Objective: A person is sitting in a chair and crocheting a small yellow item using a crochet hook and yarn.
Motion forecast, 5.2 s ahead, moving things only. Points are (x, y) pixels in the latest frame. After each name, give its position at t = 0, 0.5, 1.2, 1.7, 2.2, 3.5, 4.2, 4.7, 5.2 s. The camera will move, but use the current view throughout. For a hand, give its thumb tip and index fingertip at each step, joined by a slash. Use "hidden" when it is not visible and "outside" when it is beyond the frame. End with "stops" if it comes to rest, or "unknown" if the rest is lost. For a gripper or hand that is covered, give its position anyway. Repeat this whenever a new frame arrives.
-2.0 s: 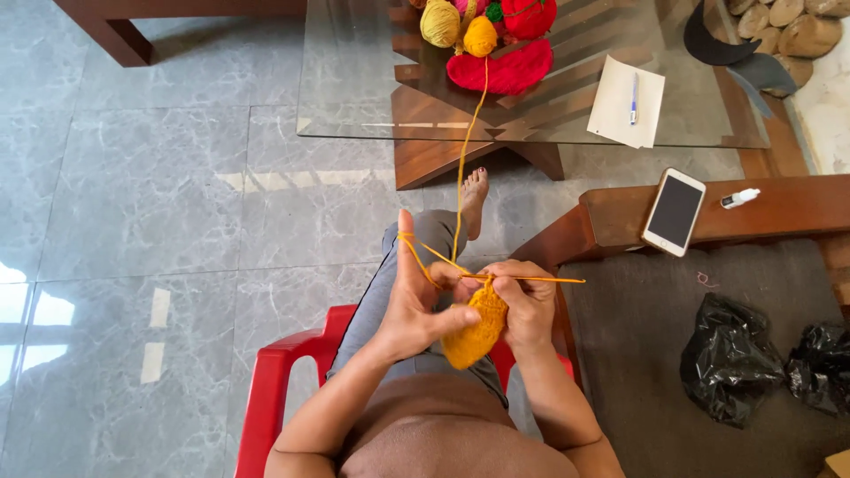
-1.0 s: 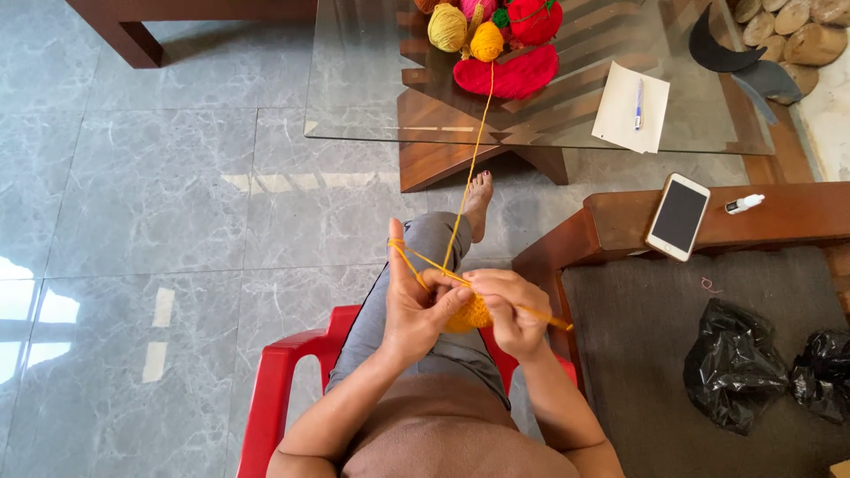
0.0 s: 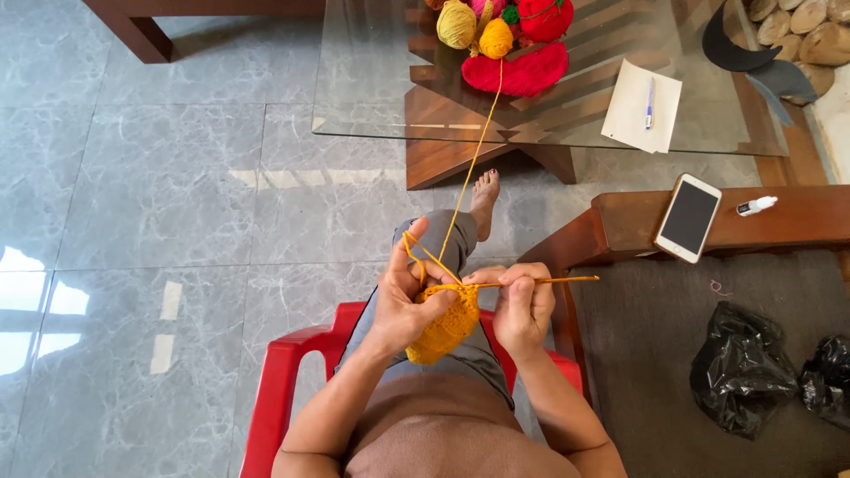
yellow crocheted piece: (446, 327) (449, 321) (455, 328) (458, 320) (468, 313) (468, 311) (478, 313) (466, 315) (470, 304)
orange crochet hook: (531, 281) (523, 312) (510, 313) (541, 310) (501, 295) (519, 289) (528, 307) (511, 305) (494, 304)
left hand: (459, 297)/(420, 219) (454, 291)/(420, 223) (467, 300)/(438, 225) (463, 294)/(448, 242) (473, 286)/(442, 228) (478, 293)/(445, 231) (487, 306)/(449, 217) (470, 286)/(442, 222) (481, 292)/(444, 226)
right hand: (530, 282)/(508, 286) (493, 303)/(481, 295) (489, 308)/(479, 293) (542, 312)/(516, 304) (478, 280)/(476, 270) (490, 279)/(480, 271) (501, 292)/(493, 282) (485, 299)/(482, 282) (478, 297)/(479, 279)

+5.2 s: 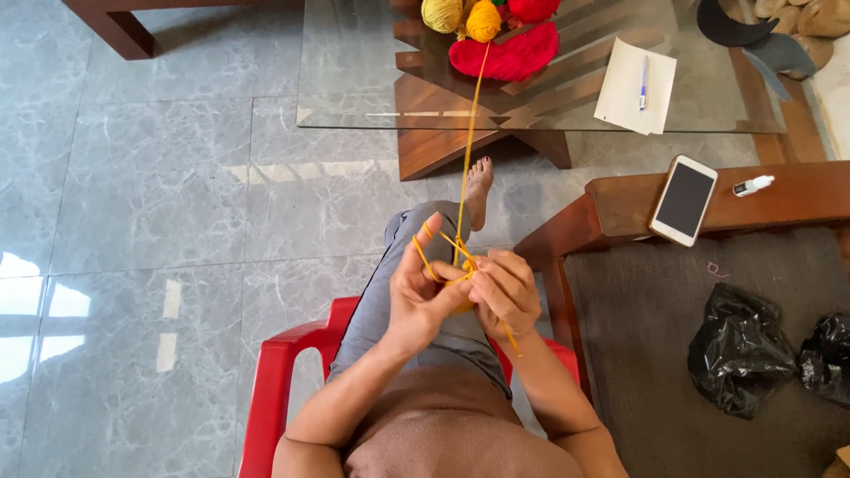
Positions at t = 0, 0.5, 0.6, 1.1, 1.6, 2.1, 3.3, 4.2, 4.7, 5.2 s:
yellow crocheted piece: (464, 297) (457, 314) (457, 322) (465, 286) (459, 309) (457, 309) (449, 312) (456, 300) (462, 310) (460, 314)
orange crochet hook: (487, 297) (520, 309) (523, 307) (513, 276) (528, 278) (532, 290) (479, 313) (510, 317) (535, 290) (505, 286)
left hand: (474, 285)/(435, 219) (439, 277)/(437, 219) (436, 277)/(441, 222) (479, 286)/(454, 226) (470, 289)/(458, 235) (465, 288)/(458, 242) (443, 263)/(446, 240) (460, 270)/(447, 251) (459, 270)/(448, 252) (470, 274)/(422, 206)
right hand: (470, 290)/(472, 272) (500, 303)/(488, 288) (505, 303)/(489, 290) (497, 268)/(482, 262) (525, 275)/(502, 271) (515, 284)/(501, 280) (455, 294)/(456, 281) (483, 306)/(485, 289) (516, 272)/(496, 286) (476, 273)/(475, 265)

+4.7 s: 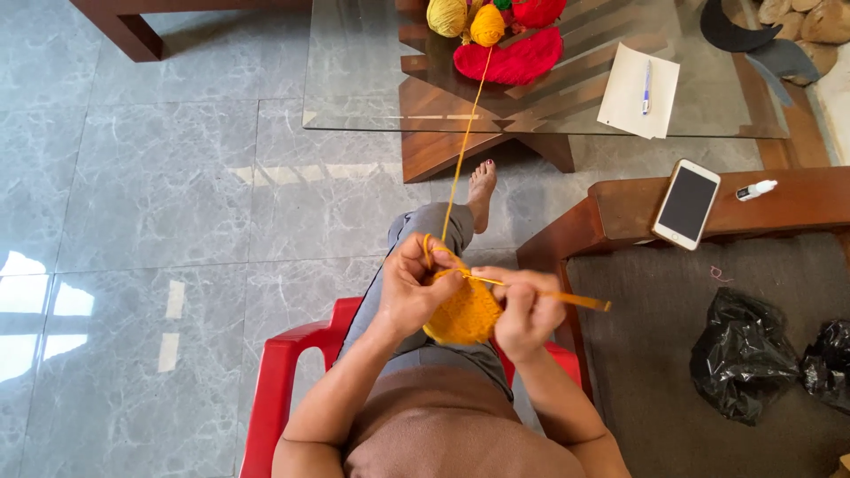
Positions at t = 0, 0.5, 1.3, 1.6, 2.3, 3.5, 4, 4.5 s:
yellow crocheted piece: (464, 311) (462, 314) (455, 315) (459, 311) (453, 304) (458, 295) (447, 309) (444, 324)
orange crochet hook: (537, 291) (507, 287) (502, 290) (488, 291) (527, 290) (485, 284) (506, 312) (510, 321)
left hand: (461, 271)/(450, 252) (472, 275)/(424, 207) (473, 285)/(423, 210) (469, 278)/(410, 213) (463, 284)/(428, 212) (469, 275)/(431, 211) (453, 280)/(439, 214) (428, 277)/(444, 237)
right hand: (518, 273)/(498, 286) (478, 274)/(477, 266) (478, 283)/(472, 272) (466, 279)/(469, 267) (507, 286)/(489, 275) (468, 281)/(464, 269) (490, 314)/(488, 302) (503, 325)/(492, 314)

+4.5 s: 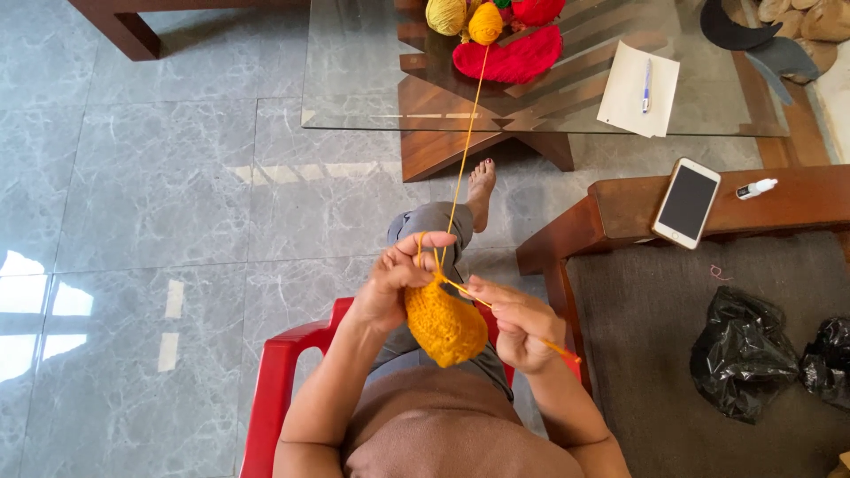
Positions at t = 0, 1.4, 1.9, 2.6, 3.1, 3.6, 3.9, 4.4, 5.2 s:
yellow crocheted piece: (445, 323) (468, 295) (446, 318) (479, 271) (466, 299) (442, 310) (439, 309) (456, 302) (447, 309)
orange crochet hook: (511, 320) (522, 278) (530, 296) (525, 272) (508, 288) (525, 258) (533, 270) (489, 292) (537, 276)
left hand: (429, 276)/(444, 235) (476, 280)/(439, 195) (438, 277)/(447, 214) (484, 279)/(434, 196) (473, 269)/(448, 209) (461, 291)/(450, 218) (459, 290)/(450, 220) (467, 269)/(441, 215) (464, 288)/(456, 236)
right hand: (505, 324)/(492, 313) (510, 276)/(492, 267) (534, 297)/(513, 291) (524, 270)/(507, 263) (499, 284)/(493, 278) (545, 250)/(523, 256) (540, 267)/(521, 269) (478, 297)/(481, 285) (543, 274)/(523, 279)

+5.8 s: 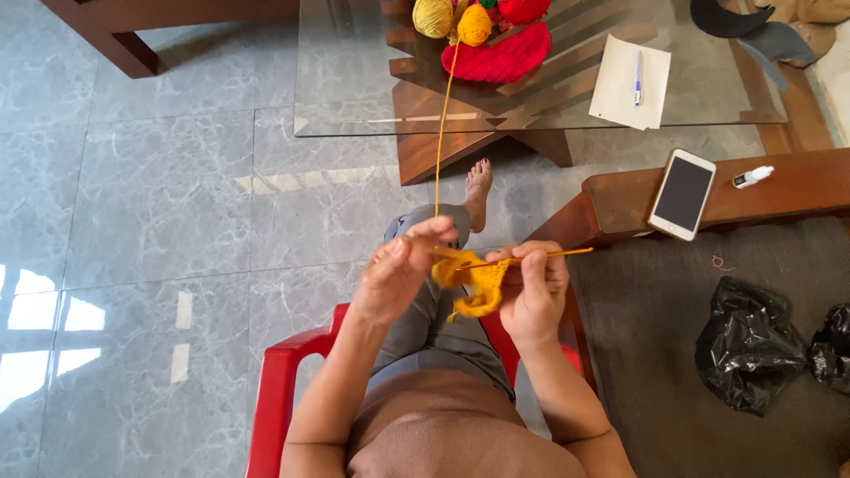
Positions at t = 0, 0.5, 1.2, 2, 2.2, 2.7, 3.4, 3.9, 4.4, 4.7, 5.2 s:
yellow crocheted piece: (475, 284) (460, 309) (427, 329) (429, 330) (450, 320) (447, 321) (417, 330) (443, 317) (436, 322) (429, 330) (425, 321)
orange crochet hook: (529, 258) (493, 283) (535, 286) (523, 264) (507, 274) (483, 274) (499, 307) (484, 288) (488, 302) (500, 310) (498, 300)
left hand: (407, 249)/(428, 247) (479, 276)/(395, 200) (463, 294)/(412, 197) (466, 295)/(432, 204) (468, 280)/(407, 205) (459, 279)/(395, 208) (433, 276)/(414, 203) (447, 273)/(402, 202) (430, 267)/(419, 206) (432, 269)/(433, 214) (437, 266)/(430, 212)
right hand: (540, 256)/(522, 261) (479, 272)/(477, 262) (539, 290)/(519, 280) (531, 262)/(514, 267) (505, 274)/(489, 269) (471, 281)/(464, 267) (489, 312)/(483, 298) (485, 305)/(481, 290) (482, 315)/(478, 302) (486, 314)/(482, 300) (491, 311)/(485, 300)

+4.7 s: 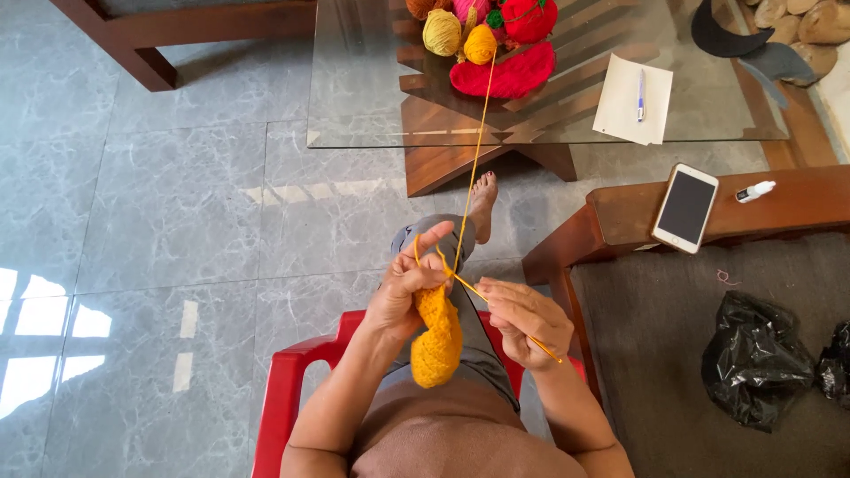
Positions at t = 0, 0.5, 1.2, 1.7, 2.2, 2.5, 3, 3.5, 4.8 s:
yellow crocheted piece: (436, 337) (432, 328) (469, 307) (470, 312) (467, 308) (465, 314) (449, 329) (457, 318) (450, 343)
orange crochet hook: (506, 317) (504, 307) (519, 252) (507, 261) (488, 277) (523, 280) (517, 305) (513, 315) (517, 323)
left hand: (439, 277)/(441, 224) (444, 274)/(438, 221) (458, 264)/(432, 218) (481, 275)/(445, 216) (472, 278)/(442, 222) (458, 279)/(446, 224) (439, 288)/(450, 230) (450, 281)/(451, 224) (435, 302)/(463, 250)
right hand: (492, 320)/(489, 307) (497, 318)/(491, 307) (532, 247)/(517, 247) (514, 259)/(499, 256) (478, 279)/(473, 276) (516, 281)/(499, 271) (505, 312)/(496, 301) (499, 324)/(494, 312) (504, 332)/(496, 324)

